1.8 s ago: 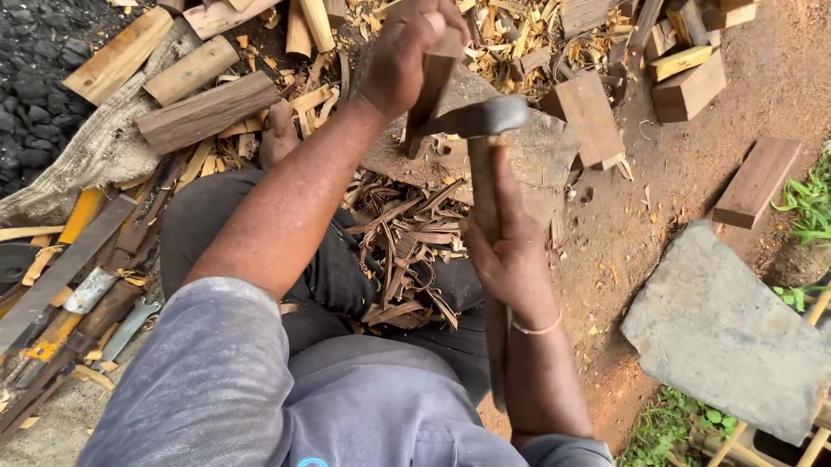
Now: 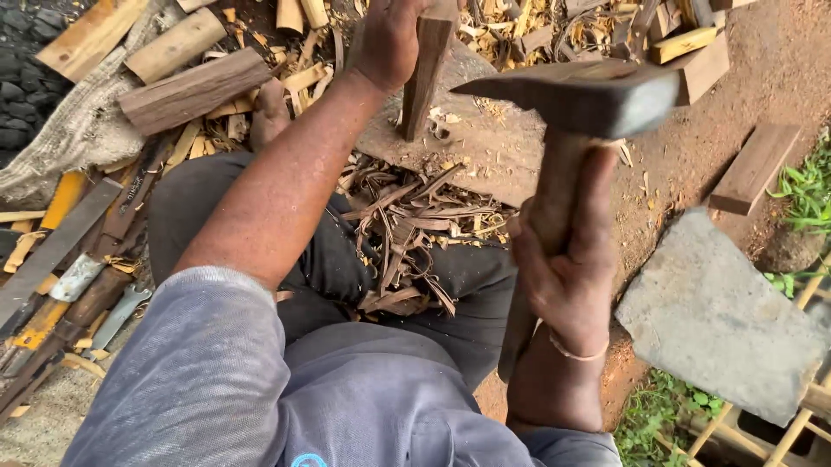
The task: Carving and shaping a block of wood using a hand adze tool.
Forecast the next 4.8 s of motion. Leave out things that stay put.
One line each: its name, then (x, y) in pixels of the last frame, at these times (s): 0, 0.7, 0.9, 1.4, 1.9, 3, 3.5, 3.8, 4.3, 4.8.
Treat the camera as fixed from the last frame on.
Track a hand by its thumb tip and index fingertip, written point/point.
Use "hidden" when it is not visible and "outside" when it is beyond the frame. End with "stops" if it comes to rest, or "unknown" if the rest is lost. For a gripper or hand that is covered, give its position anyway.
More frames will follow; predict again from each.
hand adze with wooden handle: (561, 175) (664, 183) (542, 156) (563, 162) (567, 173) (469, 175) (456, 177) (511, 180) (524, 173) (556, 156)
dark tapered wood block: (425, 73) (430, 82) (429, 85) (427, 88) (428, 83) (429, 79) (423, 78) (422, 71) (421, 85) (427, 90)
left hand: (446, 16)/(446, 6) (440, 5)/(466, 37) (441, 2)/(464, 36) (444, 11)/(462, 48) outside/(463, 44) (427, 3)/(462, 26) outside/(454, 17) outside/(454, 12) (430, 2)/(457, 27) (440, 19)/(460, 37)
right hand: (516, 230)/(573, 157) (562, 228)/(688, 157) (506, 207)/(579, 130) (532, 217)/(575, 147) (529, 210)/(583, 141) (473, 223)/(491, 151) (463, 226)/(482, 151) (476, 228)/(518, 146) (497, 233)/(532, 153) (520, 227)/(594, 154)

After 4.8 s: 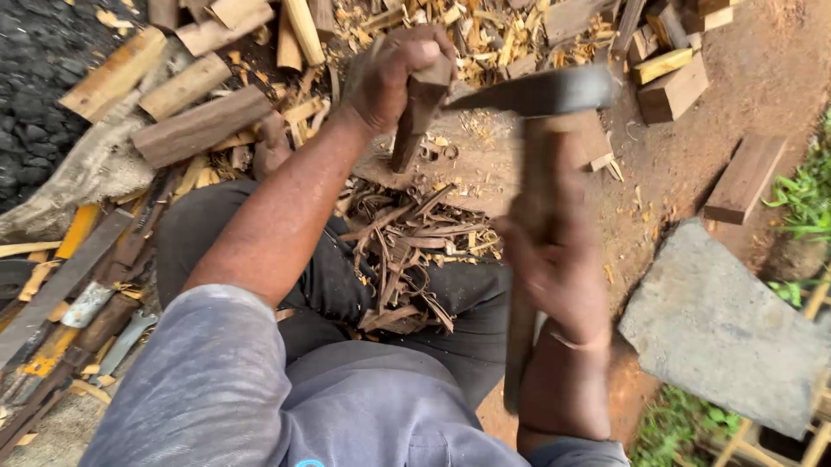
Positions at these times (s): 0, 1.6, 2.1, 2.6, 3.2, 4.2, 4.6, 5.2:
hand adze with wooden handle: (539, 169) (522, 181) (514, 188) (517, 187) (460, 193) (493, 173) (653, 192) (596, 202)
left hand: (427, 51)/(447, 66) (414, 37)/(436, 49) (423, 46)/(428, 45) (430, 38)/(434, 66) (420, 28)/(447, 48) (435, 49)/(454, 66) (441, 57)/(459, 69) (448, 62)/(456, 71)
right hand: (510, 237)/(571, 165) (502, 235)/(553, 155) (490, 245)/(538, 167) (494, 236)/(543, 168) (453, 250)/(481, 176) (500, 229)/(545, 152) (548, 245)/(616, 204) (530, 252)/(582, 203)

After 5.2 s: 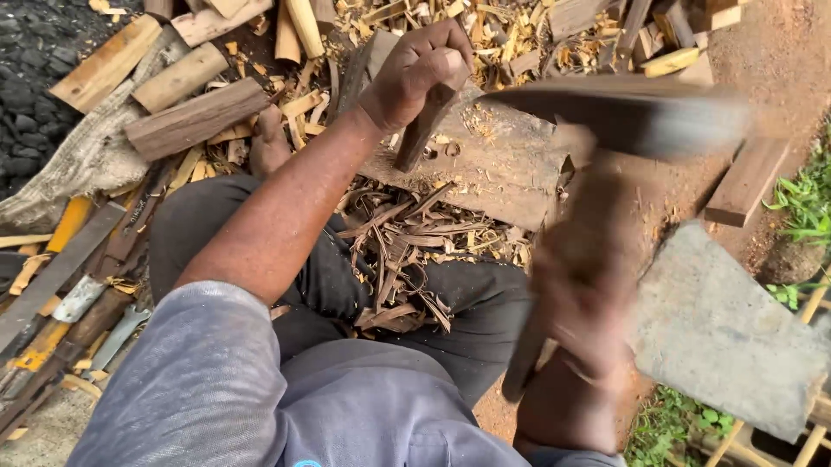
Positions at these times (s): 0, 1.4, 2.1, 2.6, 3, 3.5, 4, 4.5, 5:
hand adze with wooden handle: (600, 208) (628, 187) (516, 184) (498, 189) (535, 205) (462, 194) (480, 175) (503, 168) (489, 174)
dark tapered wood block: (426, 119) (425, 111) (418, 113) (422, 101) (421, 103) (420, 107) (418, 107) (413, 118) (414, 115)
left hand: (452, 62)/(460, 71) (443, 43)/(463, 56) (435, 44)/(459, 53) (422, 27)/(451, 45) unknown
right hand: (532, 256)/(586, 209) (541, 229)/(649, 149) (501, 241)/(564, 171) (486, 251)/(517, 175) (490, 253)/(550, 184) (466, 254)/(492, 184) (483, 233)/(510, 162) (498, 232)/(552, 155) (488, 226)/(539, 148)

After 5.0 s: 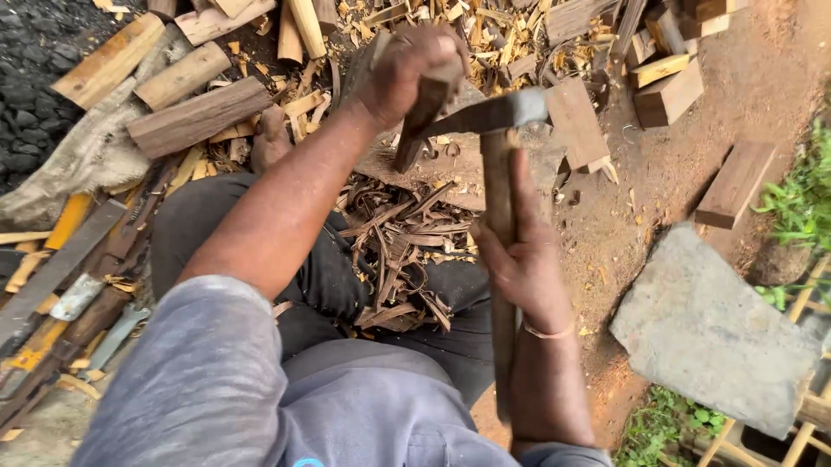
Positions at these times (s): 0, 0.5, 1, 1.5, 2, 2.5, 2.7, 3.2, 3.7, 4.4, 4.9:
hand adze with wooden handle: (497, 175) (478, 187) (474, 191) (451, 200) (452, 194) (468, 198) (474, 192) (454, 197) (460, 197) (611, 201) (691, 202)
left hand: (453, 55)/(465, 80) (450, 47)/(466, 71) (443, 45)/(465, 58) (440, 42)/(459, 58) (423, 33)/(443, 53) (451, 37)/(452, 48) (432, 24)/(434, 59) (436, 33)/(439, 67) (440, 22)/(435, 47) (452, 45)/(467, 71) (452, 47)/(465, 69)
right hand: (495, 227)/(549, 150) (482, 239)/(491, 187) (461, 239)/(492, 171) (488, 244)/(521, 172) (461, 245)/(476, 174) (460, 241)/(492, 174) (463, 241)/(497, 168) (458, 246)/(482, 176) (454, 244)/(477, 172) (538, 248)/(633, 179) (584, 248)/(732, 216)

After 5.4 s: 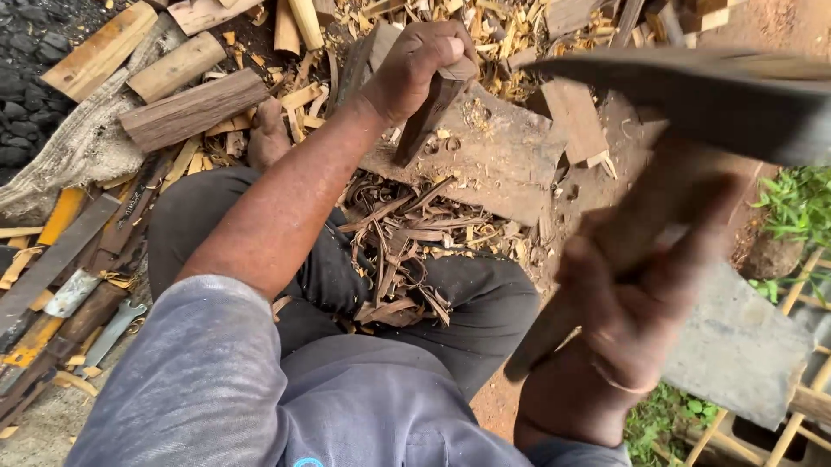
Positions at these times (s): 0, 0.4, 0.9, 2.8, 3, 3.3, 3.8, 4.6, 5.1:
hand adze with wooden handle: (662, 195) (537, 173) (526, 166) (452, 197) (527, 194) (456, 196) (559, 190) (487, 176) (481, 179)
left hand: (454, 49)/(467, 70) (452, 51)/(463, 74) (449, 51)/(465, 67) (437, 27)/(455, 41) (447, 34)/(447, 53) (450, 30)/(449, 53) (435, 39)/(452, 63) (444, 42)/(454, 69) (444, 45)/(455, 70)
right hand: (541, 245)/(642, 167) (509, 239)/(572, 160) (502, 230)/(553, 153) (458, 244)/(477, 172) (484, 244)/(522, 170) (455, 242)/(472, 172) (511, 251)/(578, 183) (523, 234)/(623, 151) (484, 235)/(519, 159)

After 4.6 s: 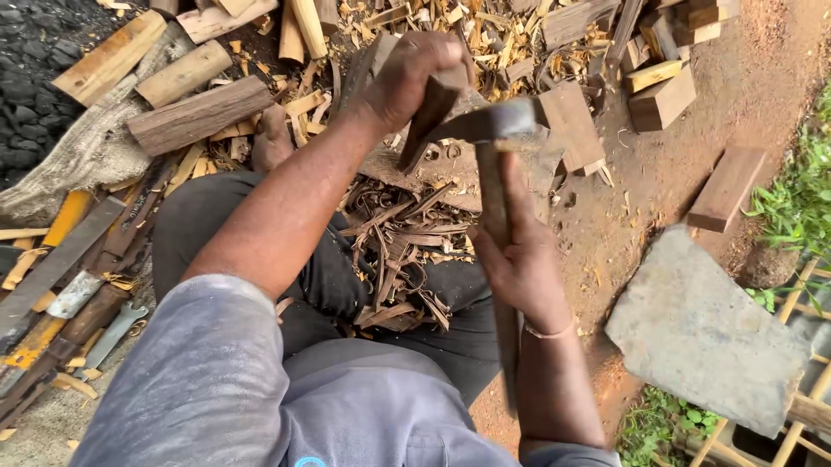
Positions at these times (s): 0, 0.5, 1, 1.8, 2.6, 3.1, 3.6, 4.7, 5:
hand adze with wooden handle: (492, 182) (484, 185) (501, 191) (582, 202) (476, 198) (458, 200) (522, 182) (464, 203) (506, 182)
dark tapered wood block: (430, 115) (432, 115) (428, 117) (427, 106) (425, 104) (428, 105) (430, 106) (423, 96) (428, 108)
left hand: (451, 53)/(460, 78) (451, 55)/(461, 80) (449, 54)/(461, 78) (438, 43)/(457, 57) (422, 34)/(445, 53) (427, 14)/(436, 46) (452, 43)/(451, 59) (421, 10)/(452, 35) (445, 44)/(459, 64)
right hand: (526, 238)/(623, 160) (486, 239)/(522, 166) (508, 244)/(552, 189) (505, 245)/(562, 175) (464, 242)/(494, 173) (448, 240)/(472, 176) (492, 243)/(532, 163) (451, 246)/(481, 181) (488, 242)/(528, 169)

